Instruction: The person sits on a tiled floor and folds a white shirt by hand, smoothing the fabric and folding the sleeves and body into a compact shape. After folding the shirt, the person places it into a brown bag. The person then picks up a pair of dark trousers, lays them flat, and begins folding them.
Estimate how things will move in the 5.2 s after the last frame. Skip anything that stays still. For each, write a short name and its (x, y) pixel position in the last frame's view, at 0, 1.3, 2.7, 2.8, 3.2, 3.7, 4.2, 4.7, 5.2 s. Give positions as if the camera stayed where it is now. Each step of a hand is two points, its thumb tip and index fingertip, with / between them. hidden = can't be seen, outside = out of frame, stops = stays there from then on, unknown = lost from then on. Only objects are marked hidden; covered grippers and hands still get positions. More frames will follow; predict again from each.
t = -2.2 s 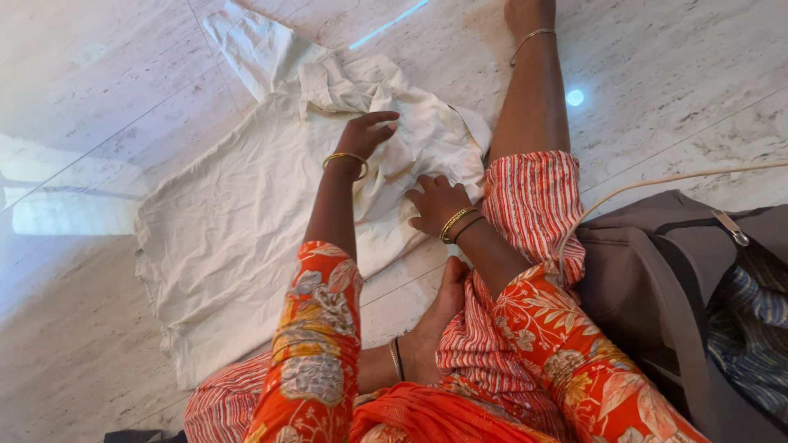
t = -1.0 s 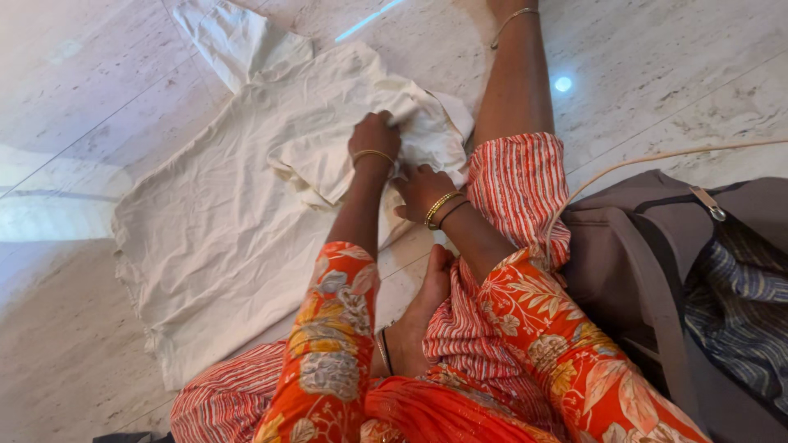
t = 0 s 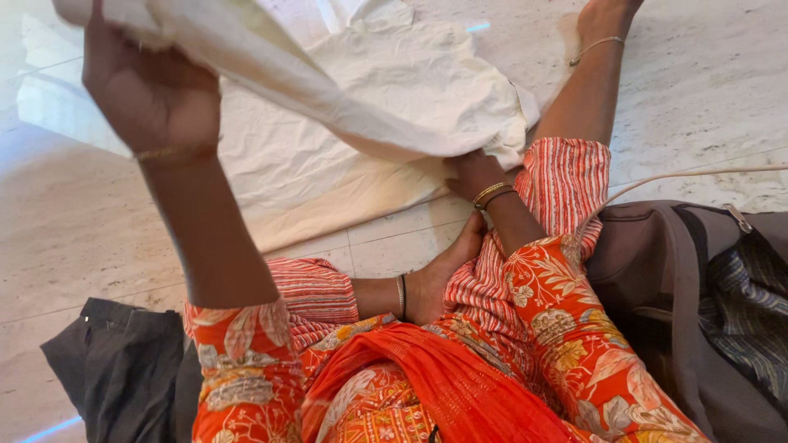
white shirt: (357, 123) (330, 146) (305, 145) (303, 148) (319, 143) (320, 142) (309, 146) (303, 151) (296, 151)
left hand: (102, 18)/(128, 11) (166, 26)/(192, 33) (218, 212)/(195, 216) (221, 205)/(191, 203) (298, 206)/(268, 187) (313, 211)/(273, 178) (259, 178)/(235, 176) (202, 150)/(185, 159) (247, 120)/(238, 117)
right hand: (446, 184)/(450, 164) (407, 208)/(401, 184) (465, 146)/(474, 133) (457, 142)/(464, 130) (449, 152)/(456, 130) (423, 180)/(425, 142) (424, 184)/(424, 150) (418, 171)/(421, 148) (398, 181)/(401, 155)

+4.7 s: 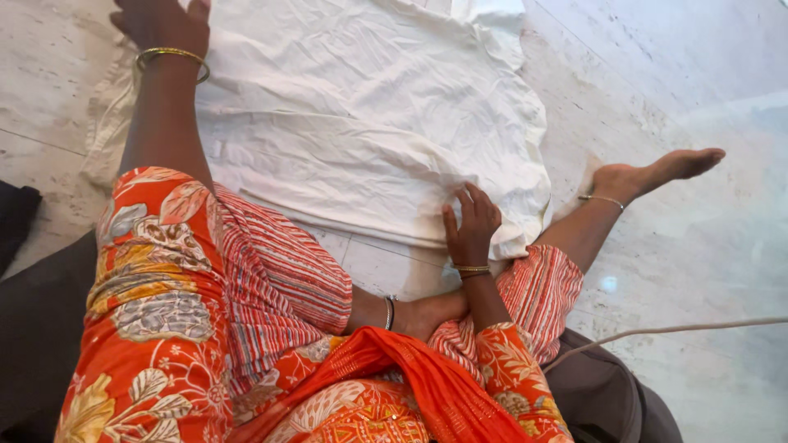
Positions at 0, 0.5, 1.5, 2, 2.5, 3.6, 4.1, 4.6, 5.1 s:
white shirt: (345, 111) (346, 108) (337, 112) (335, 121) (325, 109) (348, 90) (364, 77) (382, 63) (358, 149)
left hand: (205, 3)/outside (320, 35)/(306, 20) unknown
right hand: (442, 208)/(456, 191) (423, 206)/(439, 186) (419, 205)/(435, 185) (418, 207)/(434, 187) (413, 204)/(428, 184) (577, 1)/(584, 3) unknown

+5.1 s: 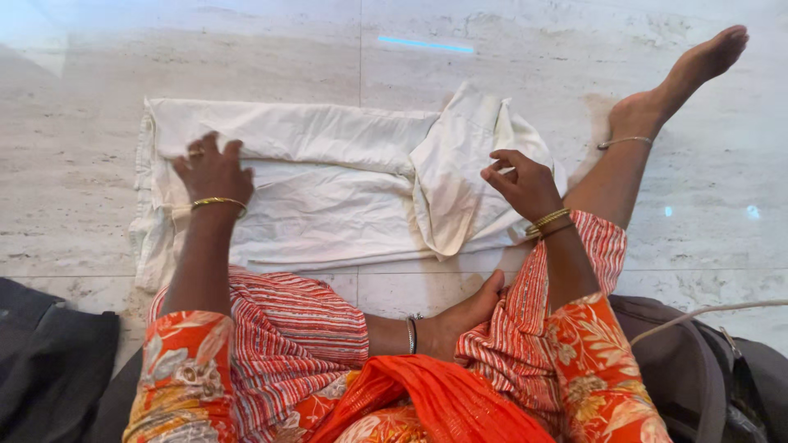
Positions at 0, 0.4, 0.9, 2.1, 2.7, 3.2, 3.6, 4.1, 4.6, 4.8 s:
white shirt: (351, 182) (357, 188) (351, 184) (377, 203) (362, 187) (371, 192) (359, 177) (354, 176) (357, 177) (362, 185)
left hand: (248, 173)/(238, 148) (350, 197)/(347, 185) (376, 239)/(357, 206) outside (190, 199)/(178, 166) (216, 357)/(240, 353) (290, 297)/(302, 278) (160, 134)/(158, 131) (116, 138)/(134, 146) (156, 159)/(167, 174)
right hand: (484, 172)/(493, 150) (466, 140)/(481, 126) (479, 181)/(489, 159) (507, 153)/(514, 142) (536, 150)/(532, 149) (545, 151)/(541, 150) (532, 155)/(538, 151) (527, 163)/(540, 147) (561, 161)/(564, 150) (544, 177)/(546, 166)

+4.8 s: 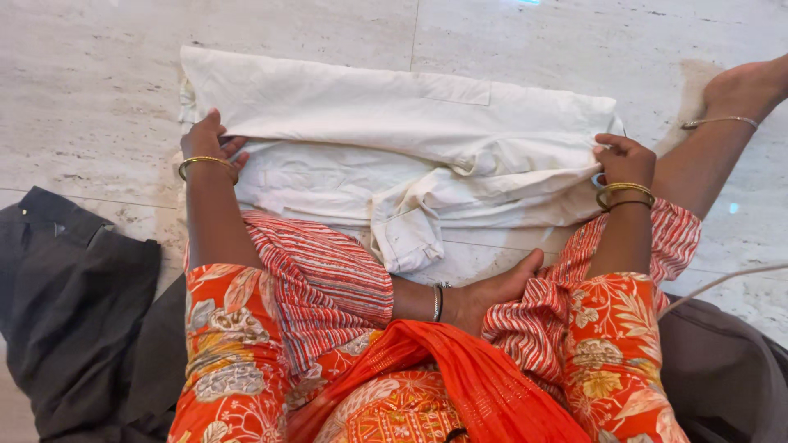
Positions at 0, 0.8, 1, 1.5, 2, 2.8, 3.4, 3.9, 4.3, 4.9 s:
white shirt: (400, 145) (408, 158) (411, 153) (409, 159) (419, 167) (416, 171) (413, 164) (401, 147) (402, 138) (398, 131)
left hand: (212, 110)/(222, 125) (446, 295)/(433, 266) (441, 277)/(422, 248) (424, 251)/(427, 235) (501, 383)/(518, 366) (496, 404)/(505, 373) (201, 157)/(161, 108) (150, 88)/(126, 70) (293, 149)/(283, 128) (300, 163)/(290, 130)
right hand: (597, 147)/(601, 135) (555, 163)/(573, 150) (551, 159)/(566, 151) (552, 158)/(564, 154) (564, 147)/(568, 145) (575, 129)/(567, 141) (581, 126)/(568, 136) (585, 122)/(576, 131) (583, 127)/(580, 122) (591, 125)/(599, 106)

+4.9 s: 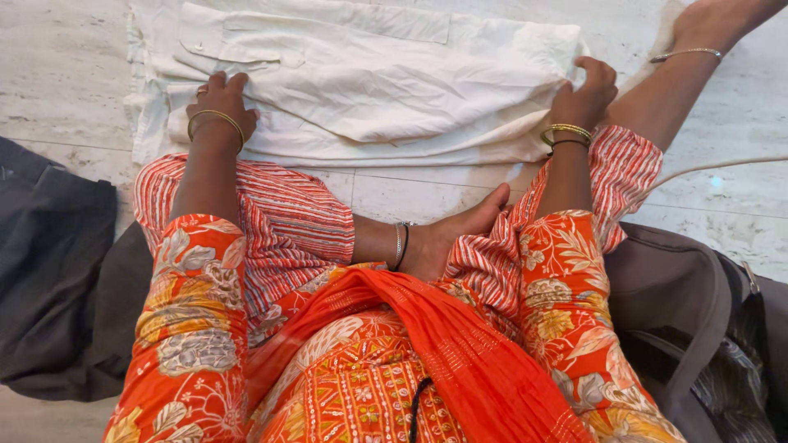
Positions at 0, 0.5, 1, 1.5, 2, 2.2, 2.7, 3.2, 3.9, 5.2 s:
white shirt: (363, 84) (362, 98) (357, 112) (356, 110) (346, 101) (349, 113) (356, 106) (368, 97) (429, 104) (423, 118)
left hand: (255, 116)/(242, 77) (250, 128)/(244, 90) (282, 135)/(258, 89) (272, 105)/(242, 73) (193, 62)/(130, 71) (201, 61)/(132, 72) (211, 65)/(171, 71) (213, 49)/(181, 38) (328, 61)/(310, 32) (346, 190)/(352, 160)
right hand: (565, 86)/(574, 65) (541, 105)/(543, 98) (467, 134)/(491, 101) (470, 135)/(493, 104) (475, 133)/(497, 102) (478, 135)/(499, 104) (480, 134)/(502, 104) (489, 125)/(512, 95) (489, 128)/(512, 97) (425, 162)/(432, 140)

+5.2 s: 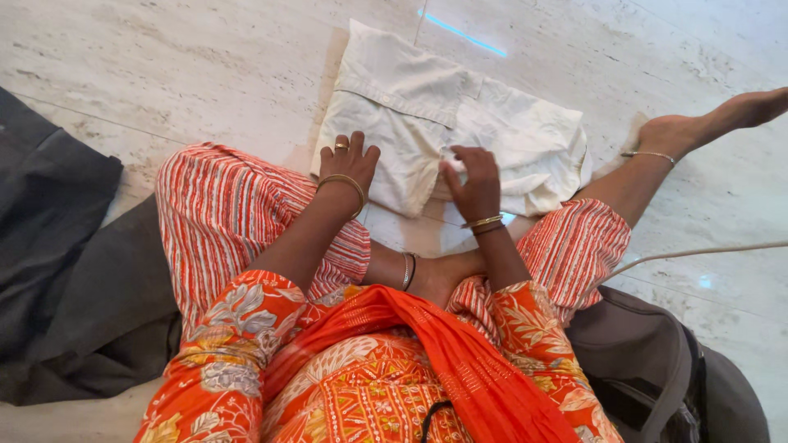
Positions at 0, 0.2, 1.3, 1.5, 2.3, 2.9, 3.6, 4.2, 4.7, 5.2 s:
white shirt: (449, 129) (447, 131) (450, 124) (455, 123) (445, 125) (445, 134) (448, 129) (424, 124) (428, 122) (425, 134)
left hand: (357, 182)/(369, 154) (358, 181)/(368, 156) (363, 179)/(371, 156) (365, 182)/(376, 159) (414, 217)/(425, 184) (432, 230)/(449, 192) (391, 140)/(387, 120) (366, 147)/(341, 88) (365, 148)/(339, 88) (365, 142)/(334, 89)
right hand: (442, 170)/(453, 151) (404, 210)/(409, 191) (447, 146)/(456, 146) (454, 136)/(468, 125) (456, 121)/(462, 110) (471, 105)/(474, 94) (416, 142)/(440, 109) (371, 134)/(389, 97) (438, 115)/(466, 92) (374, 110)/(395, 76)

